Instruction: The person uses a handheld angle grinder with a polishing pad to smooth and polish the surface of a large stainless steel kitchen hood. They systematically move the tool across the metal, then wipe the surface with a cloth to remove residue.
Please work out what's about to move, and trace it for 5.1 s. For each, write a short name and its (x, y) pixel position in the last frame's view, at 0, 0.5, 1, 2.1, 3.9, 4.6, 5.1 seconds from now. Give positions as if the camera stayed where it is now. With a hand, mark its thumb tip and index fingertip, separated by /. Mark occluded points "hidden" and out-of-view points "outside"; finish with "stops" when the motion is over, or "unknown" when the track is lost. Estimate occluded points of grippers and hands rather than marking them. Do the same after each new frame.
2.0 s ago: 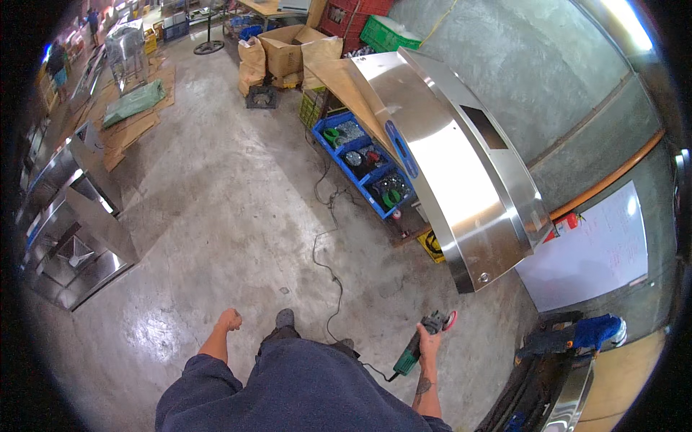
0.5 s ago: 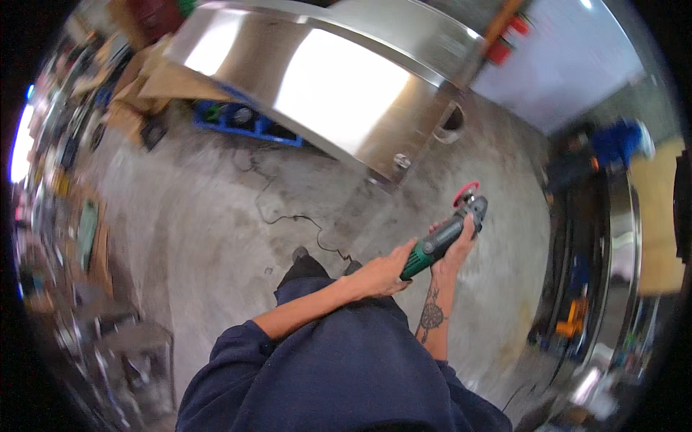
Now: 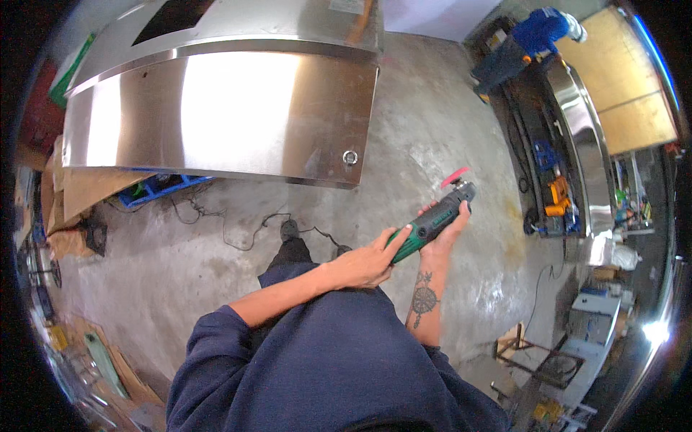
green angle grinder with red pad: (432, 221) (439, 229) (444, 221) (375, 175) (432, 178) stops
left hand: (389, 269)/(403, 226) (381, 251)/(406, 232) (397, 252)/(422, 222) (361, 248)/(361, 204) unknown
right hand: (467, 203)/(442, 201) (477, 211)/(450, 210) (475, 204)/(452, 206) (389, 130)/(363, 136) (468, 165)/(446, 160) stops

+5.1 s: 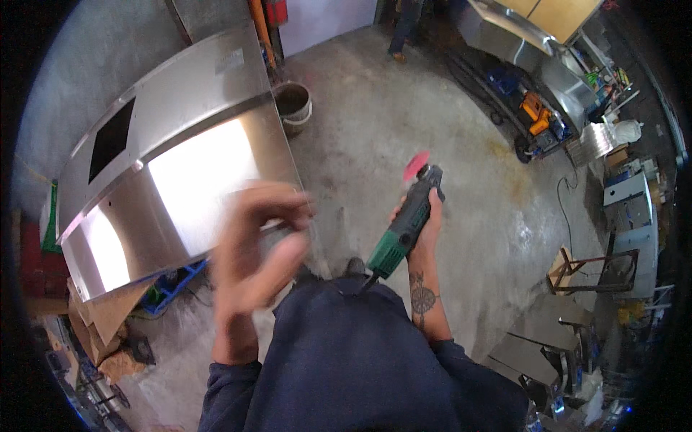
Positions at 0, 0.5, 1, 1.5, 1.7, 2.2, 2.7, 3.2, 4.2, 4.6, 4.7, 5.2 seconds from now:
green angle grinder with red pad: (407, 221) (405, 231) (397, 235) (390, 237) (394, 233) (382, 235) (369, 238) (365, 240) (373, 233) (374, 232) (374, 233) (362, 243)
left hand: (318, 260)/(305, 206) (377, 286)/(383, 238) (374, 286)/(378, 243) (370, 286)/(375, 248) (332, 238)/(340, 222) (281, 95)/(279, 68) (265, 94)/(268, 64) (257, 95)/(261, 66) (257, 94)/(265, 66) (261, 88)/(264, 63) stops
right hand: (438, 188)/(408, 196) (426, 192)/(404, 203) (409, 199)/(392, 215) (398, 203)/(389, 215) (401, 202)/(396, 212) (376, 218)/(393, 214) (360, 227)/(378, 220) (357, 228)/(376, 222) (362, 226)/(383, 217) (363, 226)/(386, 215) (363, 226)/(384, 216) (355, 226)/(374, 223)

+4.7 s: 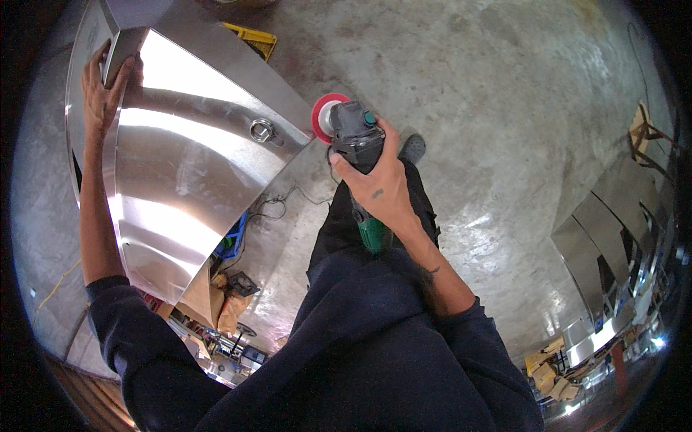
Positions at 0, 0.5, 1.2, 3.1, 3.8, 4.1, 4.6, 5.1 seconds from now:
right hand: (336, 159)/(378, 117) (342, 137)/(378, 112) (340, 140)/(376, 115) (341, 143)/(378, 117) (327, 161)/(371, 118) (337, 136)/(375, 111) (345, 129)/(378, 112) (341, 131)/(375, 114)

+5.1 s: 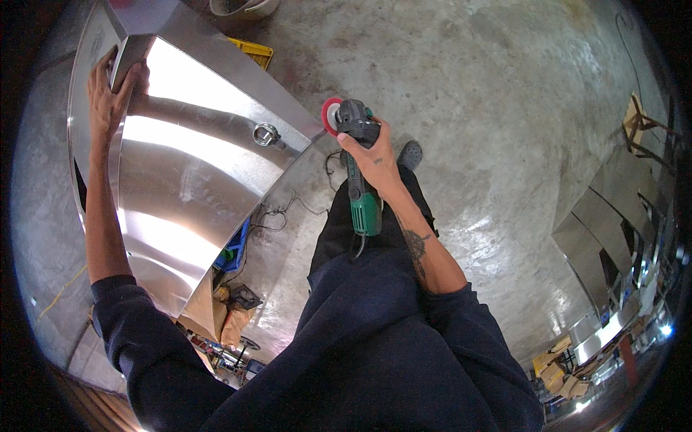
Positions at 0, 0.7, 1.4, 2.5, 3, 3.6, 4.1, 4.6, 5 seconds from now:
green angle grinder with red pad: (360, 164) (357, 169) (352, 178) (331, 187) (337, 167) (333, 169) (333, 175) (338, 177) (332, 181)
left hand: (134, 72)/(113, 49) (134, 69)/(113, 48) (138, 58)/(117, 39) (142, 41)/(116, 20) (139, 41)/(116, 20) (143, 38)/(119, 15) stops
right hand: (341, 135)/(372, 120) (335, 150)/(370, 122) (349, 148)/(371, 144) (333, 168)/(370, 153) (344, 141)/(369, 142) (338, 145)/(364, 140) (336, 153)/(364, 145) (345, 157)/(375, 147) (331, 161)/(371, 150)

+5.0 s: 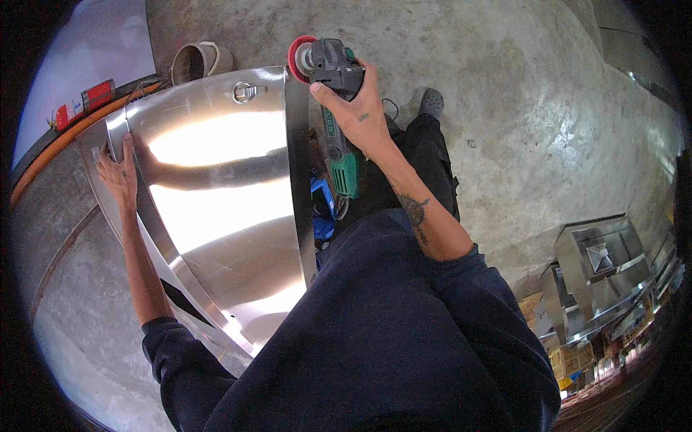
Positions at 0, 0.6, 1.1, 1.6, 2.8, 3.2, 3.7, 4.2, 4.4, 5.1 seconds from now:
green angle grinder with red pad: (338, 110) (339, 110) (349, 105) (350, 106) (342, 100) (344, 92) (348, 102) (345, 101) (341, 98) (351, 87)
right hand: (313, 89)/(352, 62) (310, 93)/(353, 62) (324, 88)/(361, 64) (326, 89)/(366, 63) (313, 92)/(357, 55) (312, 82)/(363, 45) (322, 83)/(363, 57) (319, 84)/(360, 56) (311, 86)/(354, 51) (322, 70)/(361, 37)

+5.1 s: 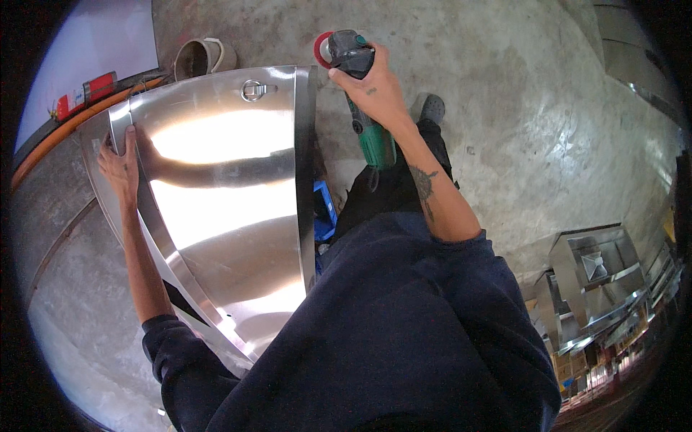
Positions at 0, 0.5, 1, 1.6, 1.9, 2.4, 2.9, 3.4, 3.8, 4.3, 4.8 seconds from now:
green angle grinder with red pad: (360, 93) (359, 93) (360, 93) (355, 89) (349, 84) (396, 90) (422, 70) (423, 58) (425, 62) (390, 19) (343, 70)
right hand: (332, 75)/(372, 43) (329, 75)/(367, 42) (330, 78)/(368, 44) (325, 77)/(364, 39) (312, 79)/(352, 32) (371, 58)/(405, 41) (396, 33)/(422, 28) (394, 26)/(419, 20) (398, 28)/(417, 28) outside (310, 74)/(345, 23)

